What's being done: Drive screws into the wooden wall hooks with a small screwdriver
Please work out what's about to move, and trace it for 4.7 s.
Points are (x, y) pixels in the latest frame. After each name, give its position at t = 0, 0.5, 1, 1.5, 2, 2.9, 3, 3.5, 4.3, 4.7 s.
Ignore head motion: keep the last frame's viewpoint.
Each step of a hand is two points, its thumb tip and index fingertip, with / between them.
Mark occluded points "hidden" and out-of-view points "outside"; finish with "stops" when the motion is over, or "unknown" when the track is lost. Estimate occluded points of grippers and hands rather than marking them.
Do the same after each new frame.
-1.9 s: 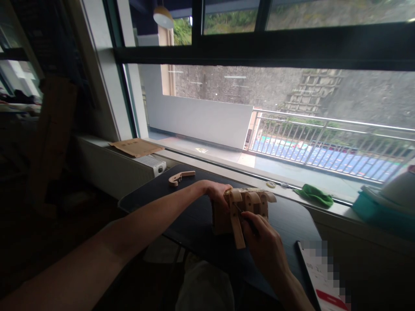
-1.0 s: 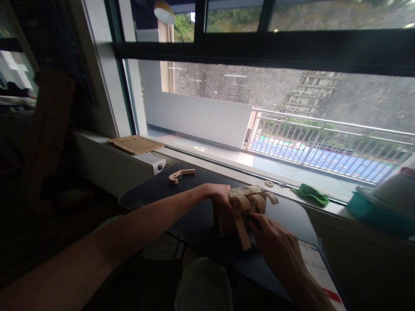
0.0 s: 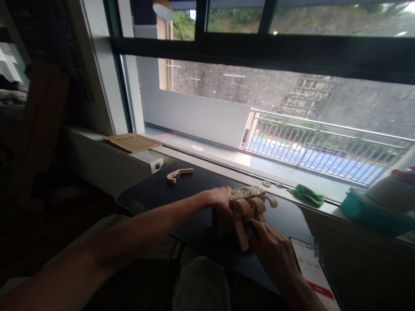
small black screwdriver: (252, 225) (260, 226) (257, 217) (254, 220) (253, 219) (250, 221) (250, 221) (257, 227) (254, 230) (254, 230)
left hand: (231, 220)/(232, 196) (232, 218)/(229, 196) (228, 214)/(229, 195) (228, 213)/(230, 198) (227, 212)/(230, 197) (229, 217)/(231, 197) (229, 218)/(232, 197) (230, 221)/(231, 197) stops
right hand: (253, 229)/(250, 224) (261, 233)/(257, 220) (258, 224)/(255, 215) (255, 226)/(252, 217) (253, 224)/(249, 215) (257, 228)/(252, 220) (257, 229)/(252, 222) (256, 230)/(255, 224) (257, 235)/(255, 235) (256, 230)/(252, 239)

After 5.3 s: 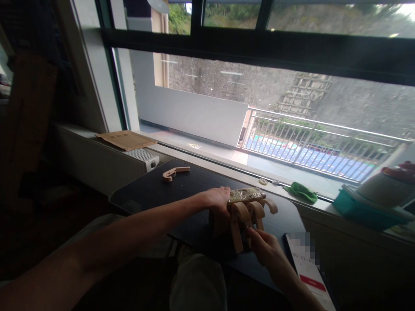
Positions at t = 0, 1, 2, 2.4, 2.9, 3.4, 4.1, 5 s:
small black screwdriver: (247, 228) (245, 226) (249, 224) (248, 220) stops
right hand: (250, 227)/(244, 241) (247, 228)/(243, 235) (244, 226)/(242, 221) (247, 223)/(246, 219) (247, 220)/(245, 224) (252, 227)/(246, 217) stops

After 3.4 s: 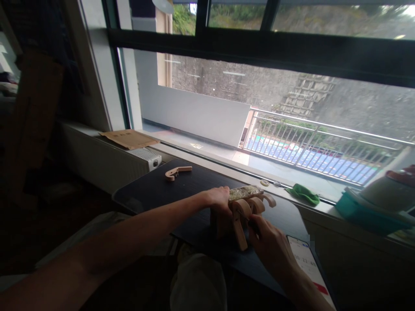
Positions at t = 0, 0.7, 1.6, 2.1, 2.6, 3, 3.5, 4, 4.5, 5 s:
wood block with attached hooks: (239, 212) (238, 211) (237, 209) (238, 209) (237, 210) (232, 194) stops
small black screwdriver: (252, 223) (255, 224) (253, 222) (250, 220) (257, 222) (243, 202) (242, 201) (244, 207) (244, 203) (242, 204)
left hand: (231, 221)/(229, 197) (231, 219)/(228, 196) (232, 217)/(227, 196) (231, 217)/(228, 196) (232, 217)/(228, 194) (226, 197)/(226, 178) (226, 201)/(220, 187) stops
right hand: (254, 228)/(248, 219) (251, 223)/(248, 217) (249, 220)/(248, 218) (258, 225)/(251, 225) (252, 222)/(248, 215) (243, 203)/(239, 197) (246, 207)/(240, 200) (244, 208)/(240, 203) (244, 203)/(240, 205) (243, 206)/(240, 211)

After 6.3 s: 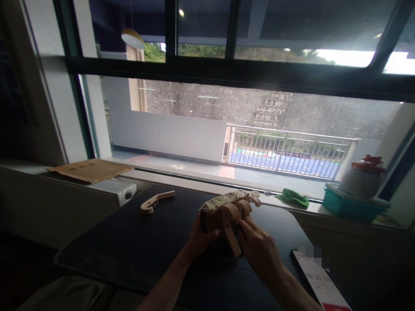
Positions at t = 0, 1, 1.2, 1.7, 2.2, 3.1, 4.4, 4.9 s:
small black screwdriver: (239, 225) (241, 227) (241, 227) (246, 233) (241, 227) stops
right hand: (242, 230)/(235, 224) (241, 229)/(238, 235) (245, 232)/(239, 231) (245, 238)/(240, 223) (245, 229)/(239, 228) (245, 227)/(240, 230) (241, 227)/(235, 242) (242, 230)/(239, 233)

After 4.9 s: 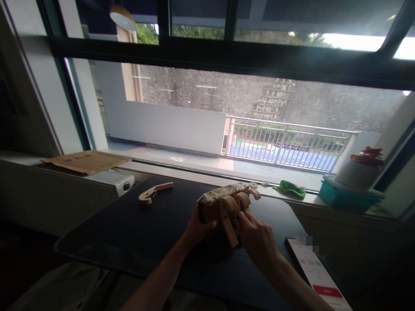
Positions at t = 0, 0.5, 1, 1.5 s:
wood block with attached hooks: (224, 207) (223, 208) (219, 211) (212, 239)
small black screwdriver: (238, 217) (238, 219) (241, 230) hidden
left hand: (217, 221)/(209, 202) (217, 220)/(209, 203) (212, 213)/(207, 205) (185, 246)/(182, 233)
right hand: (238, 220)/(235, 222) (238, 222)/(234, 219) (237, 226)/(234, 235) unknown

